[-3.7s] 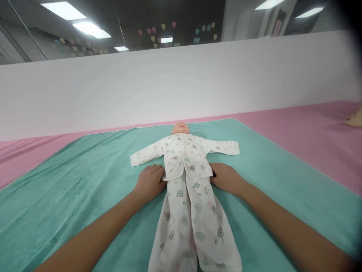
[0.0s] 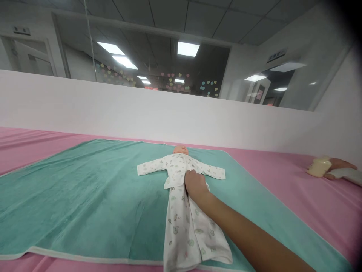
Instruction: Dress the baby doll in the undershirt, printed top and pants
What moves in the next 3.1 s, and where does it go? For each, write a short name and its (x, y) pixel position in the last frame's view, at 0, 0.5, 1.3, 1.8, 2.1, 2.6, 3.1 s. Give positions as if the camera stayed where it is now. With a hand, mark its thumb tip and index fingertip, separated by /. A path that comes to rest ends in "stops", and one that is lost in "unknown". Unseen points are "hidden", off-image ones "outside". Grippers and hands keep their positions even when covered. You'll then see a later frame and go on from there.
white printed baby top: (180, 167) (180, 167) (189, 166) (190, 166) (190, 166) (191, 168) (189, 170)
right hand: (189, 182)/(189, 178) (186, 179)/(188, 184) (198, 185)/(196, 186) (201, 183)/(198, 185) (197, 190)/(194, 192) (207, 179)/(203, 185) (215, 175)/(214, 168)

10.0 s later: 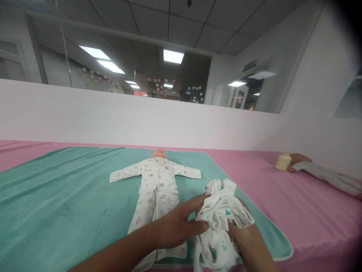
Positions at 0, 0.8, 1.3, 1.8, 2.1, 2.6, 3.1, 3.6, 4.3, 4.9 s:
bunch of white clothes with teal print: (221, 223) (232, 198) stops
left hand: (211, 229)/(213, 196) (151, 174)/(154, 166) (146, 170)/(149, 169) (162, 157)/(164, 159) (160, 159)/(161, 159) (157, 164)/(161, 166) (154, 168)/(158, 168) (156, 176)/(160, 175) stops
right hand: (217, 221)/(225, 196) (165, 168)/(167, 165) (162, 157)/(162, 163) (165, 157)/(168, 161) (168, 157)/(169, 161) (159, 162)/(165, 169) (165, 168)/(165, 172) (158, 182)/(164, 185) (164, 180)/(167, 187) (164, 177)/(166, 183)

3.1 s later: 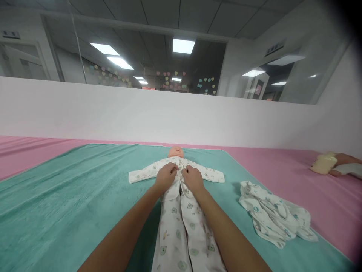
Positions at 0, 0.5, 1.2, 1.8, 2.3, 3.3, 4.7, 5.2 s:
white printed baby top: (179, 174) (179, 170) (181, 170) (181, 170) (182, 171) (200, 177) (153, 176) (157, 177)
baby doll: (178, 165) (178, 165) (178, 165) (178, 165) (178, 165) (178, 165) (178, 169) (186, 167)
left hand: (174, 170)/(178, 170) (178, 180)/(181, 179) (178, 180)/(182, 180) (178, 181)/(184, 180) (185, 185)/(183, 179) (144, 171)/(144, 168) (140, 169)/(140, 171) (131, 169)/(130, 168)
right hand: (185, 170)/(186, 175) (181, 188)/(188, 192) (186, 185)/(191, 193) (187, 182)/(189, 188) (199, 178)/(201, 184) (223, 175)/(223, 183) (162, 172)/(161, 161) (173, 163)/(173, 156)

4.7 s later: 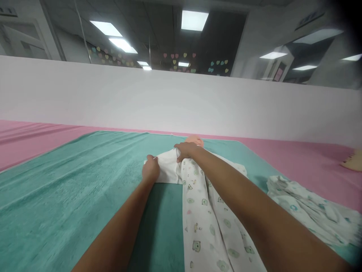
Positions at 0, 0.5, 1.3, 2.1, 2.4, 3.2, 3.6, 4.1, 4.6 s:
white printed baby top: (169, 166) (174, 167) (174, 172) (227, 171) (226, 171) (233, 170) (226, 165) (222, 168) (235, 173)
baby doll: (195, 159) (206, 157) (200, 157) (207, 154) (207, 154) (201, 152) (199, 153) (195, 154) (203, 157)
left hand: (155, 158)/(155, 160) (146, 157)/(144, 156) (159, 156)/(159, 156) (172, 156)/(173, 153) (221, 155)/(220, 155) (220, 161)/(219, 159) unknown
right hand: (179, 162)/(176, 150) (193, 152)/(191, 145) (174, 158)/(176, 154) (241, 163)/(237, 164) (246, 163)/(247, 166) (243, 162)/(243, 153) (246, 160)/(256, 154) (244, 159)/(248, 154) (240, 159)/(235, 157)

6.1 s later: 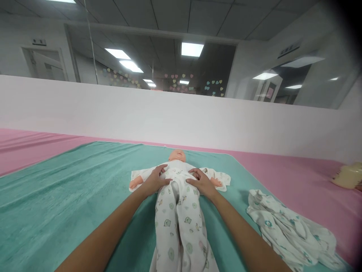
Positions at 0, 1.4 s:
white printed baby pants: (179, 219) (183, 236)
left hand: (171, 179)/(168, 166) (166, 196)/(157, 194)
right hand: (188, 180)/(189, 173) (190, 206)/(199, 198)

